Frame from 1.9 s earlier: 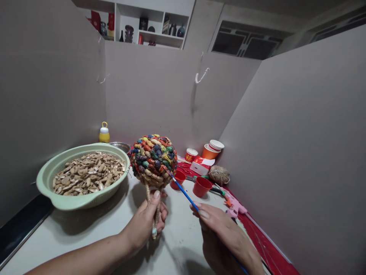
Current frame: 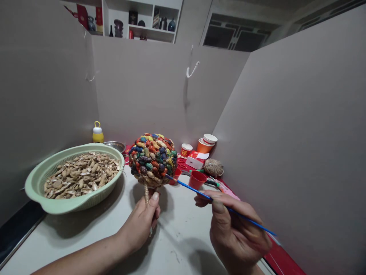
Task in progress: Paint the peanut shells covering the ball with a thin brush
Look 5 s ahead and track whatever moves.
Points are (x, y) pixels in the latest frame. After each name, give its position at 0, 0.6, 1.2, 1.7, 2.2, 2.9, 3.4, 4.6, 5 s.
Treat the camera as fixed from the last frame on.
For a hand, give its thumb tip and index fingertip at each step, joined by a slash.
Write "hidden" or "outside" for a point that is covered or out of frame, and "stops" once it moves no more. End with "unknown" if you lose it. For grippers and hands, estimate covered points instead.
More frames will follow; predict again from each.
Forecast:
thin blue paintbrush: (217, 202) (221, 198) (201, 207) (212, 197) (213, 192) (210, 200) (209, 202) (200, 210) (198, 213)
left hand: (157, 190)/(158, 212) (158, 191)/(158, 216) (156, 187)/(160, 207) (157, 187)/(162, 199) (158, 189)/(164, 203) (159, 187)/(162, 199) (160, 190)/(165, 200) (161, 190)/(163, 203) (162, 190)/(163, 203)
right hand: (211, 201)/(211, 198) (215, 198)/(216, 197) (199, 209)/(196, 206) (206, 197)/(205, 196) (209, 193)/(209, 191) (204, 200)/(205, 197) (201, 201)/(201, 198) (196, 213)/(192, 208) (194, 215)/(188, 210)

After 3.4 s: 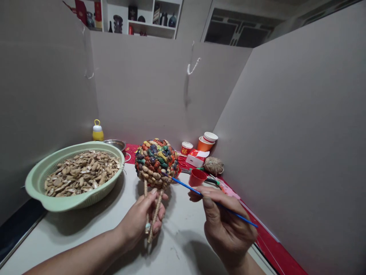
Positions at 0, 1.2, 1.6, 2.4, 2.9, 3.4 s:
painted peanut shell ball on sticks: (156, 163) (155, 163) (152, 162) (147, 158) (157, 163) (159, 158)
thin blue paintbrush: (209, 199) (200, 208) (199, 211) (201, 210) (210, 206) (210, 206)
left hand: (160, 188)/(165, 198) (161, 188)/(164, 200) (162, 188)/(163, 201) (167, 193)/(161, 204) (169, 200)/(162, 213) (166, 198)/(162, 214)
right hand: (201, 198)/(201, 196) (196, 211)/(192, 206) (194, 212)/(189, 208) (203, 216)/(200, 215) (207, 217)/(213, 219) (212, 226)/(215, 224)

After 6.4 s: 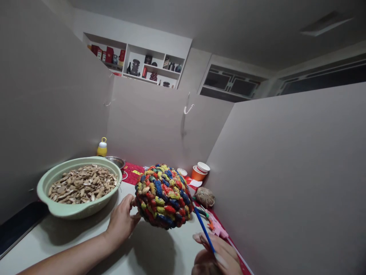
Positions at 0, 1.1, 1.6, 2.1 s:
painted peanut shell ball on sticks: (164, 196) (152, 178) (155, 183) (156, 185)
thin blue paintbrush: (209, 240) (273, 241) (300, 202) (283, 185)
left hand: (136, 213)/(138, 205) (140, 203)/(137, 205) (142, 206)/(137, 204) (143, 208)/(141, 199)
right hand: (201, 260)/(206, 251) (280, 249)/(280, 248) (306, 202)/(311, 210) (281, 180)/(287, 187)

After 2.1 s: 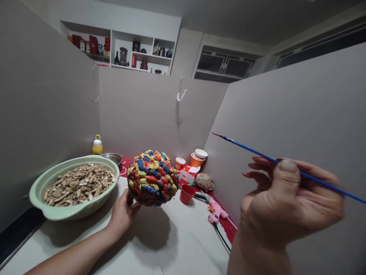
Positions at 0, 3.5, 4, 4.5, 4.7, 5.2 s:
thin blue paintbrush: (280, 163) (194, 165) (195, 166) (205, 166) (209, 167) (206, 171)
left hand: (142, 202)/(139, 194) (131, 189)/(139, 186) (145, 205)/(140, 196) unknown
right hand: (278, 159)/(284, 165) (195, 157)/(195, 162) (196, 159)/(196, 163) unknown

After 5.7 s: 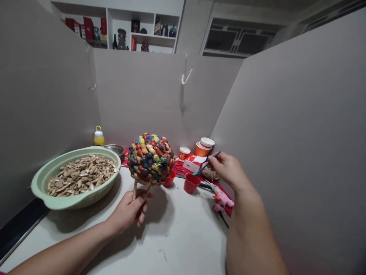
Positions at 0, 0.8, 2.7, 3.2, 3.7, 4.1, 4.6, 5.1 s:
painted peanut shell ball on sticks: (151, 160) (151, 163) (148, 164) (150, 170) (147, 171) (138, 172) (133, 169) (136, 168)
thin blue paintbrush: (207, 164) (203, 169) (215, 167) (209, 161) (196, 150) (192, 189) (176, 203) (182, 202)
left hand: (151, 191)/(151, 200) (153, 196)/(155, 206) (152, 195)/(155, 204) (153, 204)/(157, 211) (150, 205)/(157, 212) (149, 204)/(154, 208) (145, 200)/(150, 209) (146, 206)/(151, 210)
right hand: (203, 156)/(207, 161) (198, 165)/(202, 165) (217, 158)/(217, 158) unknown

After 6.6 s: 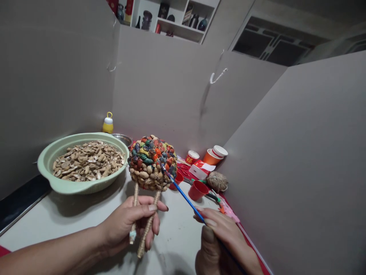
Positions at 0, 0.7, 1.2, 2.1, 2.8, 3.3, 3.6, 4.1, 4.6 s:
painted peanut shell ball on sticks: (152, 163) (154, 163) (155, 164) (157, 167) stops
thin blue paintbrush: (200, 216) (209, 219) (217, 224) (217, 225) (216, 225) (220, 227) (216, 226) (218, 227) (224, 227)
left hand: (161, 207)/(164, 211) (162, 208)/(165, 213) (162, 209)/(165, 214) (164, 212)/(167, 217) (164, 213)/(167, 218) (164, 214)/(167, 218) (163, 210)/(167, 215) (164, 216)/(167, 219) (163, 212)/(167, 216)
right hand: (200, 224)/(201, 224) (208, 222)/(209, 225) (219, 231)/(216, 234) (224, 231)/(212, 234) (214, 231)/(211, 236) (226, 234)/(218, 241) (219, 229)/(215, 238) (221, 229)/(214, 235) (231, 235)/(222, 237)

